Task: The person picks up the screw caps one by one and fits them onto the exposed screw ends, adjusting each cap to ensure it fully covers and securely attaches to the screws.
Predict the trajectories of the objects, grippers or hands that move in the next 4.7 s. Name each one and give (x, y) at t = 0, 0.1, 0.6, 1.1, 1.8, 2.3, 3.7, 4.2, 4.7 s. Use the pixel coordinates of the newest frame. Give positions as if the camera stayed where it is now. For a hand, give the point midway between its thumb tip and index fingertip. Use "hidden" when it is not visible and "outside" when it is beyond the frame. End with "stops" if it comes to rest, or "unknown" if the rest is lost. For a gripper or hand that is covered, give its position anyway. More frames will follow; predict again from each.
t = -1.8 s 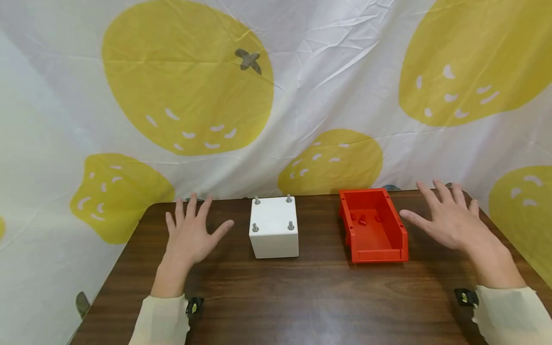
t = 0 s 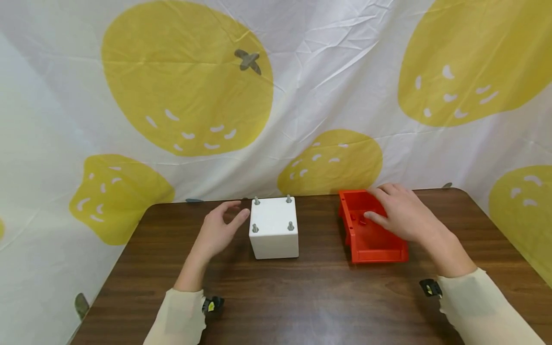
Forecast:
small red screw cap: (353, 218) (353, 218) hidden hidden hidden hidden hidden (356, 210) (344, 203)
right hand: (363, 201) (361, 202) (354, 207) (352, 212) (351, 214) (350, 214) (354, 215) (352, 208) (342, 204)

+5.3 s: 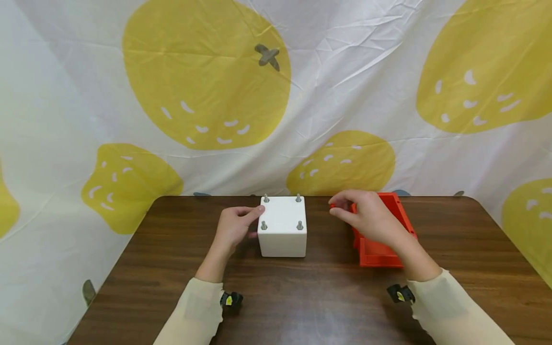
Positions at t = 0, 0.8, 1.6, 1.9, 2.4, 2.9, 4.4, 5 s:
small red screw cap: (332, 206) (309, 212) (302, 217) (302, 218) (301, 221) stops
right hand: (330, 209) (308, 214) (301, 220) (301, 221) (301, 223) (300, 224) (307, 224) (324, 217)

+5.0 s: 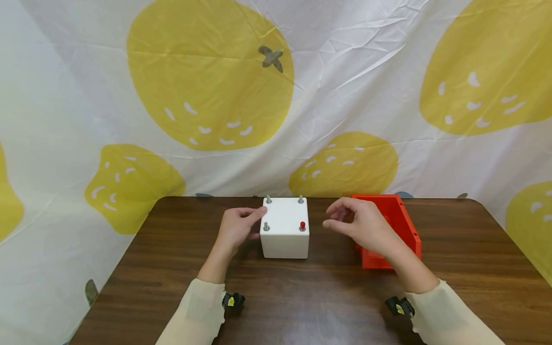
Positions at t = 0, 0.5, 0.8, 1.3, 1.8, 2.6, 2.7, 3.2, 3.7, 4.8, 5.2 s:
right hand: (327, 218) (341, 213) (348, 211) (359, 211) (365, 212) (369, 222) stops

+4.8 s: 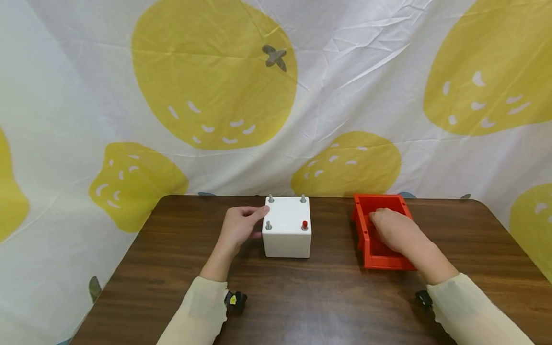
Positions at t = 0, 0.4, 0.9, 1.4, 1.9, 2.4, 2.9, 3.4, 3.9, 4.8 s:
small red screw cap: hidden hidden hidden (369, 214) (361, 207) (351, 201) (341, 198) (331, 194) (319, 192) (306, 192)
right hand: (373, 225) (372, 224) (372, 223) (367, 214) (357, 208) (348, 202) (339, 199) (328, 196) (318, 194) (305, 193)

